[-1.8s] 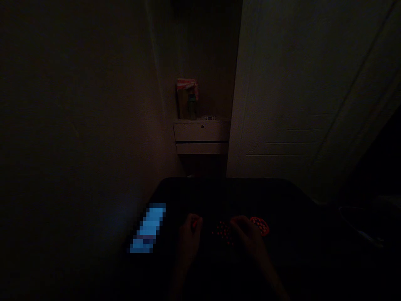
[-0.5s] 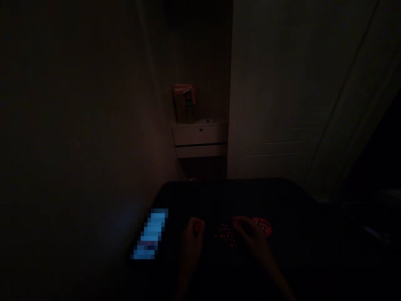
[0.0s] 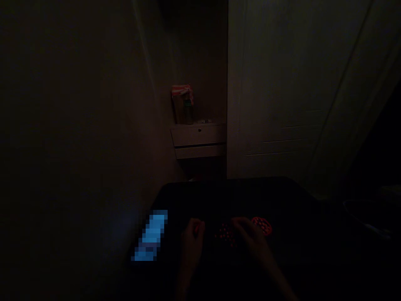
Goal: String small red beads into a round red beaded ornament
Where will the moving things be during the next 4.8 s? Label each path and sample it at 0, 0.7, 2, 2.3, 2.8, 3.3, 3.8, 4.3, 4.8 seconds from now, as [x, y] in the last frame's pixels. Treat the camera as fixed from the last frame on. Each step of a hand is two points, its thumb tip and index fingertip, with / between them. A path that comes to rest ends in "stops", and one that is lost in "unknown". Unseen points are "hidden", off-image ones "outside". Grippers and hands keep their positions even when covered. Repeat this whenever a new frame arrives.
red beadwork on thread: [197, 228] [197, 228] [197, 229] [205, 231] [207, 237] [207, 238] [207, 240] [205, 234] [207, 234]
left hand: [203, 221]/[203, 225] [203, 221]/[203, 226] [203, 222]/[204, 227] [204, 221]/[207, 232] [209, 224]/[209, 240] [204, 226]/[206, 240] stops
right hand: [235, 222]/[232, 222] [234, 223]/[233, 224] [219, 222]/[214, 225] [224, 223]/[219, 224] [213, 239]/[208, 234] [212, 241]/[205, 238] [212, 243]/[208, 243] [229, 221]/[227, 225] [229, 219]/[228, 225]

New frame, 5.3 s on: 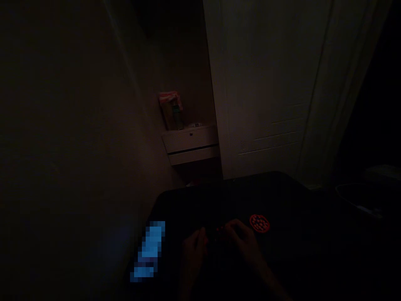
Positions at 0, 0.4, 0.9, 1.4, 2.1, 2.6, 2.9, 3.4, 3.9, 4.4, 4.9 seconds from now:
right hand: [225, 224]/[224, 231] [225, 225]/[223, 225] [222, 227]/[223, 230] [225, 225]/[222, 223] [224, 226]/[224, 232] [224, 225]/[222, 228] [225, 225]/[221, 224] stops

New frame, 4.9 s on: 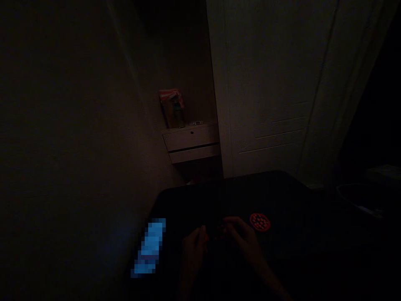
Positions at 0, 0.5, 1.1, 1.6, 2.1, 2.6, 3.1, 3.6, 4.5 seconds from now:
right hand: [226, 223]/[223, 221] [226, 223]/[223, 221] [226, 223]/[222, 223] [226, 223]/[223, 223] [227, 223]/[224, 221] [225, 224]/[223, 222] [223, 226]/[222, 225] [223, 226]/[224, 230] [224, 225]/[223, 226]

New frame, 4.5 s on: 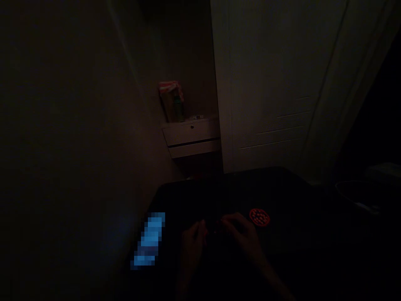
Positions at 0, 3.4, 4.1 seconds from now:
red beadwork on thread: [206, 232] [205, 223] [205, 224]
left hand: [205, 220]/[206, 237] [204, 217]/[203, 226] [203, 218]/[203, 227]
right hand: [223, 220]/[222, 221] [236, 224]/[229, 217] [239, 228]/[229, 221]

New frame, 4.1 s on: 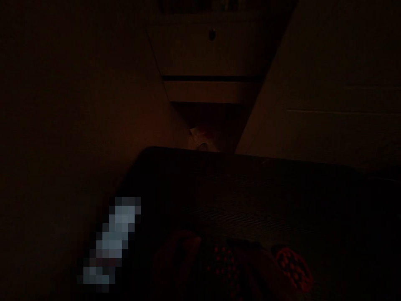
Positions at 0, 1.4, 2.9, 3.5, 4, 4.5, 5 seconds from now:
red beadwork on thread: [196, 242] [187, 214] [241, 171] stops
left hand: [196, 236]/[193, 239] [182, 210]/[191, 212] [244, 166]/[241, 167] [247, 167]/[244, 170] [244, 164]/[242, 169] [245, 167]/[241, 170] [246, 167]/[241, 170]
right hand: [250, 270]/[236, 254] [248, 274]/[236, 259] [246, 170]/[240, 171] [247, 168]/[243, 170] [247, 171]/[239, 168] [246, 170]/[242, 172] [246, 169]/[242, 171]

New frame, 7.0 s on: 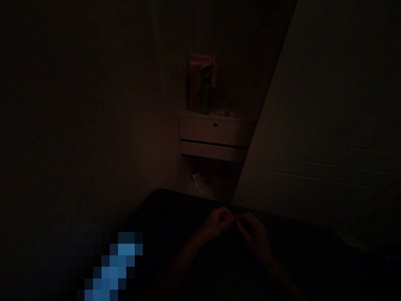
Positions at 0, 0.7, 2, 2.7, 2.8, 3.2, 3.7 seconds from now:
red beadwork on thread: [232, 222] [231, 220] [229, 220] [228, 219] [228, 220] [226, 216] [224, 214]
left hand: [237, 217]/[233, 221] [234, 216]/[233, 219] [231, 208]/[234, 213] [230, 207]/[232, 213] [231, 207]/[233, 213] [227, 204]/[230, 209] [225, 202]/[228, 207]
right hand: [237, 220]/[234, 220] [236, 220]/[232, 219] [240, 215]/[238, 213] [235, 219]/[237, 220] [234, 219]/[236, 218] [236, 218]/[234, 213] [228, 235]/[229, 235]

